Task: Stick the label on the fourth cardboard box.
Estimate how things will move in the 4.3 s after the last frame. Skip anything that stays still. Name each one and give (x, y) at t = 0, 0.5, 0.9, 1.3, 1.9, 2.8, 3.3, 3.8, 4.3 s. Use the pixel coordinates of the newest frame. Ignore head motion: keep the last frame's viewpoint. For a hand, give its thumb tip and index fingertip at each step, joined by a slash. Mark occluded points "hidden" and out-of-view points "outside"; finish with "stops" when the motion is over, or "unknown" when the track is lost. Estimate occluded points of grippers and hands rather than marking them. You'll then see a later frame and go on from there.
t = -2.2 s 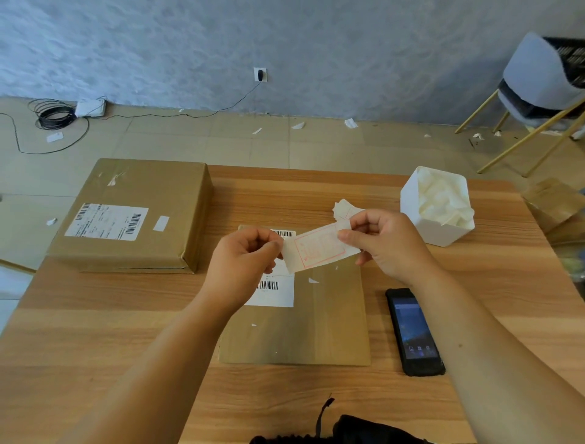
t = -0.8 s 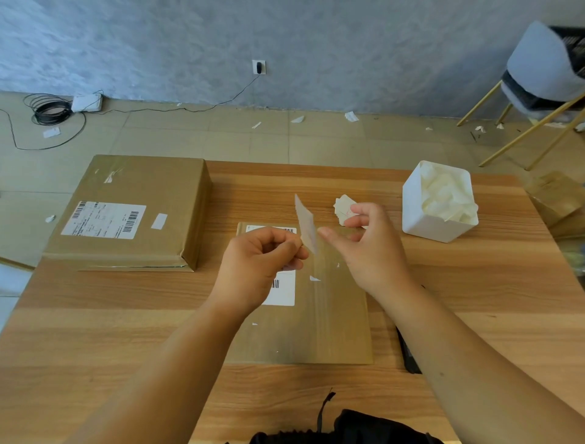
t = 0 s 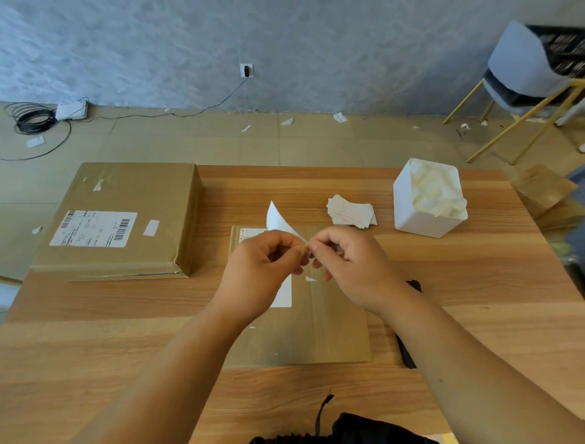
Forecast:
white label with red print: (282, 224) (338, 251) (437, 240) (503, 230) (508, 214) (347, 286) (289, 307) (267, 336) (263, 334)
translucent label backing paper: hidden (307, 253) (341, 240) (438, 192) hidden hidden hidden hidden hidden
left hand: (300, 246)/(306, 254) (281, 248)/(289, 257) (323, 238)/(321, 242) (433, 192)/(431, 190) (439, 176)/(431, 170) (338, 286)/(339, 282) (262, 298)/(273, 301) (243, 331)/(229, 319) (240, 325)/(233, 319)
right hand: (311, 242)/(304, 255) (365, 251)/(353, 260) (468, 252)/(461, 262) (517, 224)/(513, 234) (520, 207)/(514, 214) (352, 276)/(338, 274) (315, 307)/(314, 303) (290, 332)/(285, 328) (286, 329)/(281, 321)

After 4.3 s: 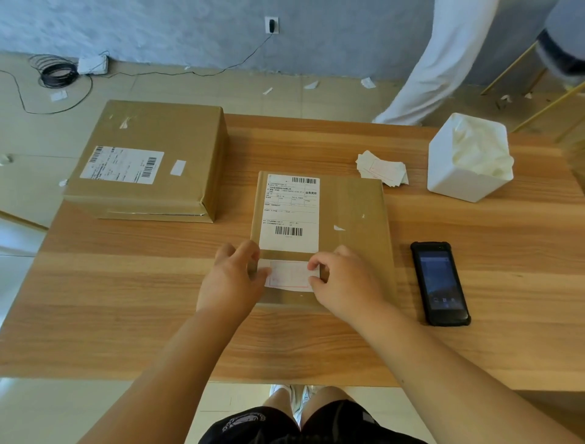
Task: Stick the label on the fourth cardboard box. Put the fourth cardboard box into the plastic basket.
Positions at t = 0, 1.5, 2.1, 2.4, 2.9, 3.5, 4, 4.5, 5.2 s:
cardboard box with large shipping label: (322, 237) (337, 226) (132, 332) outside outside outside outside outside outside
white label with red print: (289, 276) (310, 286) outside outside outside outside hidden hidden hidden
left hand: (266, 265)/(259, 258) (260, 223)/(254, 207) outside outside outside unknown
right hand: (312, 273)/(306, 266) (393, 200)/(389, 203) (201, 237)/(212, 213) outside outside outside outside outside outside

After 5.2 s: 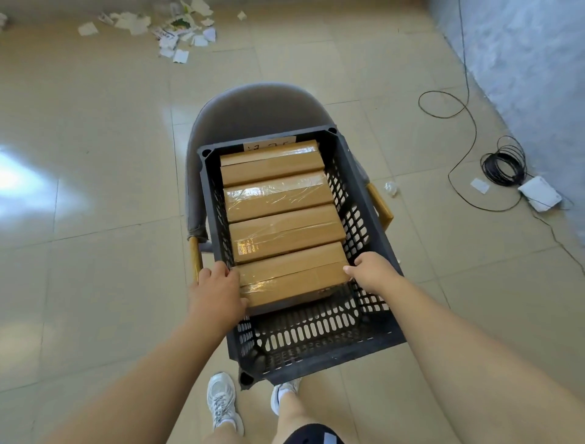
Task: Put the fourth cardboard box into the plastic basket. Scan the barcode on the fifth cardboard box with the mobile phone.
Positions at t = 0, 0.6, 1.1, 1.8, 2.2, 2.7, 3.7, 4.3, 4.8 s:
cardboard box with large shipping label: (292, 277) (285, 290) (285, 290) hidden hidden hidden hidden hidden hidden
left hand: (250, 292)/(237, 273) (242, 301)/(238, 276) outside outside outside outside unknown
right hand: (345, 264)/(351, 269) (349, 336)/(361, 336) outside unknown

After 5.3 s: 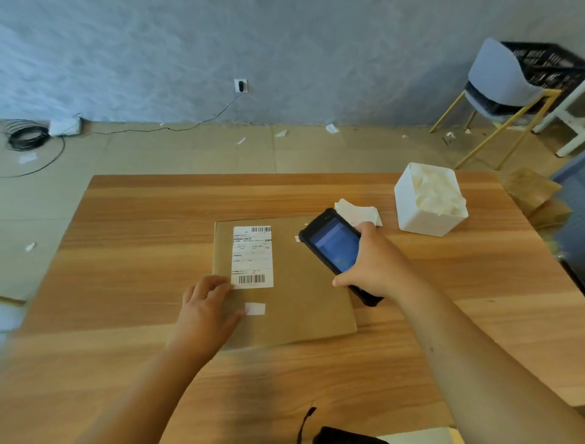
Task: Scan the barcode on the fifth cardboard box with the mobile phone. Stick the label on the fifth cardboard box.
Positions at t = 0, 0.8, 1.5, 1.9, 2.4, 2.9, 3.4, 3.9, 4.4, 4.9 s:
black mobile phone: (342, 255) (328, 295) (414, 313) (407, 308) (409, 318) stops
white label with red print: hidden hidden hidden hidden hidden (354, 214) (360, 214) (358, 201) (334, 232) (311, 246)
left hand: (243, 313)/(230, 292) (230, 312)/(216, 285) (294, 292)/(290, 276) (326, 276)/(315, 258) (321, 261)/(311, 241) (322, 259)/(305, 235) (323, 257)/(305, 234) (317, 244)/(313, 236) (293, 239)/(298, 243) (267, 255)/(275, 249)
right hand: (330, 283)/(351, 238) (329, 333)/(329, 286) (395, 324)/(428, 307) (397, 313)/(428, 297) (384, 243)/(398, 234) (361, 223)/(373, 216) (373, 219)/(379, 213) (374, 208)/(368, 204) (350, 238)/(343, 233) (333, 247)/(329, 238)

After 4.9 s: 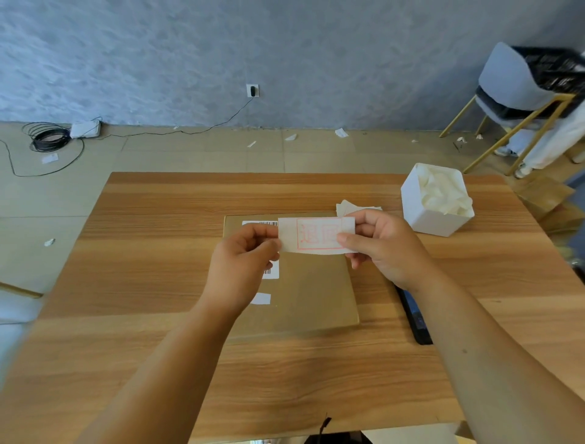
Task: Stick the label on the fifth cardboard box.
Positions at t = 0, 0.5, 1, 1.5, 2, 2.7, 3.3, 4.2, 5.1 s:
white label with red print: (316, 235) (303, 233) (299, 242) (299, 238) (301, 239) (281, 260) (276, 274) (341, 250) (504, 222)
translucent label backing paper: hidden hidden hidden hidden hidden hidden hidden (287, 251) (418, 211)
left hand: (274, 243)/(282, 236) (264, 243)/(271, 251) (267, 249)/(274, 255) (272, 242)/(279, 247) (272, 242)/(279, 249) (280, 242)/(289, 252) (283, 248)/(287, 257) (252, 255)/(261, 260) (444, 184)/(445, 192)
right hand: (337, 237)/(333, 229) (324, 235)/(321, 225) (305, 224)/(319, 186) (289, 220)/(281, 217) (291, 221)/(283, 218) (290, 245)/(280, 246) (286, 247)/(275, 248) (371, 254)/(359, 254) (514, 218)/(510, 226)

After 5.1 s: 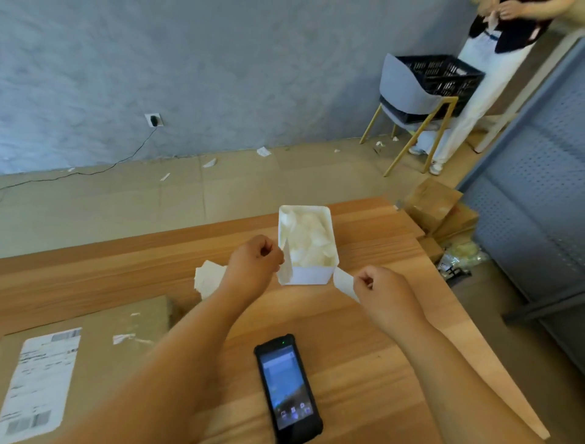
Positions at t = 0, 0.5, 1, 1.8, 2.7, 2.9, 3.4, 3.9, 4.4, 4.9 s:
white label with red print: (346, 284) (370, 266) (315, 275) (101, 395) outside outside outside outside outside hidden
translucent label backing paper: (284, 264) (350, 261) stops
left hand: (275, 249)/(279, 258) (310, 228)/(303, 236) (291, 279)/(298, 289) (69, 401)/(81, 400) outside outside outside outside (161, 394)/(160, 385) (277, 312)/(274, 312)
right hand: (357, 277)/(353, 288) (378, 263)/(373, 270) (321, 277)/(316, 284) (155, 375)/(161, 365) outside outside outside/(49, 431) outside/(95, 431) (251, 388)/(261, 364) (360, 276)/(367, 263)

